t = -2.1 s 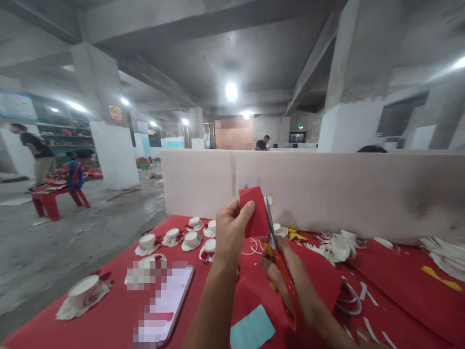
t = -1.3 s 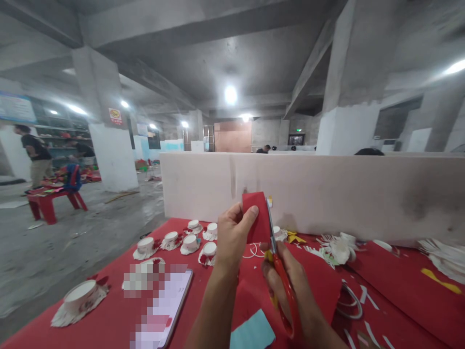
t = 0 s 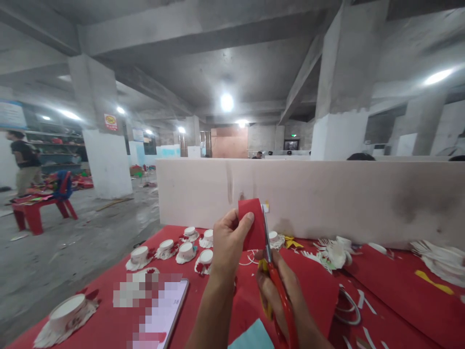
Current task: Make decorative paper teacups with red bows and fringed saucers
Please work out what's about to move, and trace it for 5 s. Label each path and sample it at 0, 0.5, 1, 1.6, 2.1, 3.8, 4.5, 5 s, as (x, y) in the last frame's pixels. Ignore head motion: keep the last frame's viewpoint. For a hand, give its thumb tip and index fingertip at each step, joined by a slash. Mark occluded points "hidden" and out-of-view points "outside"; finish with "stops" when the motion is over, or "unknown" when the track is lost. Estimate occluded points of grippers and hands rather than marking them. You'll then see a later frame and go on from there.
red paper rectangle: (252, 224) (254, 226) (256, 227) (250, 223) (245, 221) (245, 221) (293, 239) (266, 221)
scissors with red and yellow handles: (271, 267) (272, 267) (274, 265) (273, 262) (265, 270) (277, 263) (336, 239) (334, 239)
left hand: (253, 215)/(255, 218) (254, 216)/(256, 219) (256, 217)/(258, 221) (250, 214)/(252, 214) (244, 212)/(247, 212) (245, 213)/(247, 215) (274, 223)/(279, 218) (261, 215)/(258, 225)
right hand: (260, 270)/(257, 254) (259, 268)/(259, 265) (262, 268)/(260, 269) (262, 268)/(258, 254) (250, 275)/(250, 263) (267, 261)/(261, 254) (311, 238)/(317, 223) (310, 236)/(314, 223)

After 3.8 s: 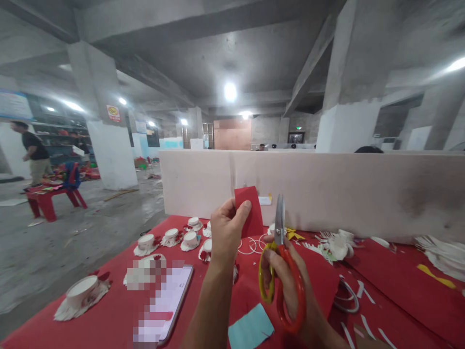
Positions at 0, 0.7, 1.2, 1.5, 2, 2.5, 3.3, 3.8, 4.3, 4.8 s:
red paper rectangle: (249, 211) (297, 230) (270, 212) (284, 215) (283, 223) (282, 219) (260, 212) (249, 209) (246, 209) (244, 207)
scissors with red and yellow handles: (280, 252) (342, 231) (340, 231) (318, 234) (314, 236) (309, 236) (296, 239) (271, 256) (268, 257) (267, 256)
left hand: (249, 203)/(251, 206) (279, 213)/(283, 209) (265, 205)/(262, 215) (278, 210)/(277, 217) (277, 212)/(285, 210) (275, 215)/(272, 215) (265, 206)/(266, 208) (253, 204)/(255, 205) (252, 204)/(253, 205) (248, 204)/(249, 205)
right hand: (270, 250)/(264, 244) (316, 229)/(323, 215) (314, 227)/(320, 215) (294, 236)/(302, 221) (296, 241)/(296, 234) (298, 230)/(292, 225) (282, 241)/(282, 230) (257, 264)/(255, 253) (257, 266)/(255, 250) (254, 267)/(253, 252)

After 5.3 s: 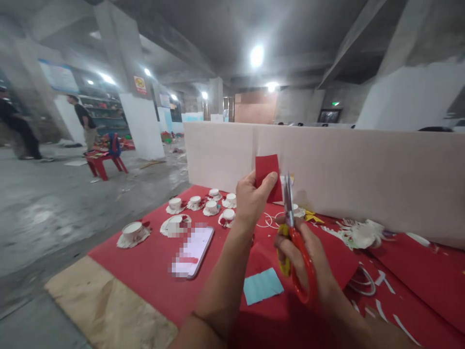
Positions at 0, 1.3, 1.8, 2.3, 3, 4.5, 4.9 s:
red paper rectangle: (269, 177) (281, 183) (274, 179) stops
scissors with red and yellow handles: (292, 231) (300, 225) (282, 233) stops
left hand: (276, 174)/(277, 175) (287, 176)/(286, 194) (279, 174)/(278, 187) (281, 174)/(279, 189) (280, 174)/(274, 193) stops
right hand: (277, 238)/(276, 224) (284, 228)/(285, 215) (267, 233)/(267, 226) (266, 233)/(266, 225) (270, 232)/(267, 225) (271, 233)/(269, 226) (269, 234)/(267, 229)

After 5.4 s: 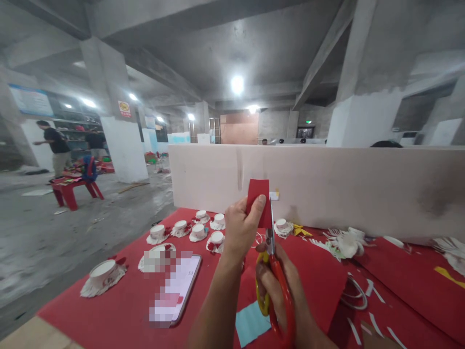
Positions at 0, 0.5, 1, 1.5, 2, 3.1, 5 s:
red paper rectangle: (259, 203) (260, 202) (263, 204) (265, 205) (268, 207) (273, 208) (293, 224)
scissors with red and yellow handles: (272, 256) (274, 256) (275, 255) (276, 254) (278, 255) (282, 254) (324, 228)
left hand: (263, 197)/(259, 216) (264, 198)/(257, 217) (268, 198)/(261, 219) (270, 199)/(263, 220) (273, 201)/(262, 221) (278, 202)/(272, 225) (289, 216)/(298, 218)

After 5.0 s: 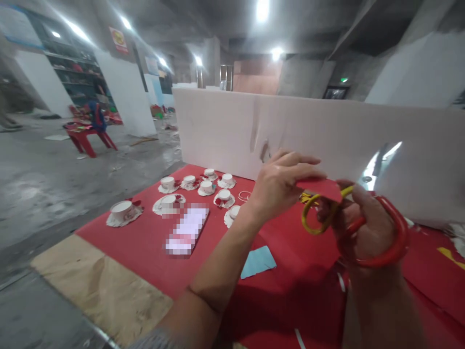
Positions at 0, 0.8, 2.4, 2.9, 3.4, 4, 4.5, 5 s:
red paper rectangle: (320, 189) (317, 186) (351, 185) (330, 172) (319, 177) (273, 150) (269, 149) (266, 151)
scissors with red and yellow handles: (361, 197) (395, 198) hidden hidden hidden (300, 195) (282, 199) (278, 200)
left hand: (321, 179)/(331, 182) (323, 169)/(312, 181) (351, 205)/(339, 202) (330, 174)/(322, 176) (319, 169)/(303, 183) (272, 142)/(264, 164) (268, 136)/(260, 163) (271, 142)/(260, 165)
right hand: (361, 186)/(340, 184) (367, 191)/(370, 179) unknown

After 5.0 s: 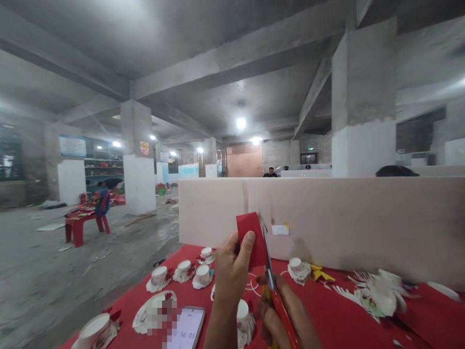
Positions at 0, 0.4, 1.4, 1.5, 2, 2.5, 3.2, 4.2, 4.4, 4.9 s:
right hand: (265, 294)/(259, 278) (264, 299)/(255, 282) (262, 299)/(256, 286) (263, 300)/(256, 285) (263, 298)/(256, 281) (258, 296)/(255, 283) (264, 296)/(258, 280) (267, 287)/(262, 277) (260, 294)/(260, 280) (255, 299)/(253, 288)

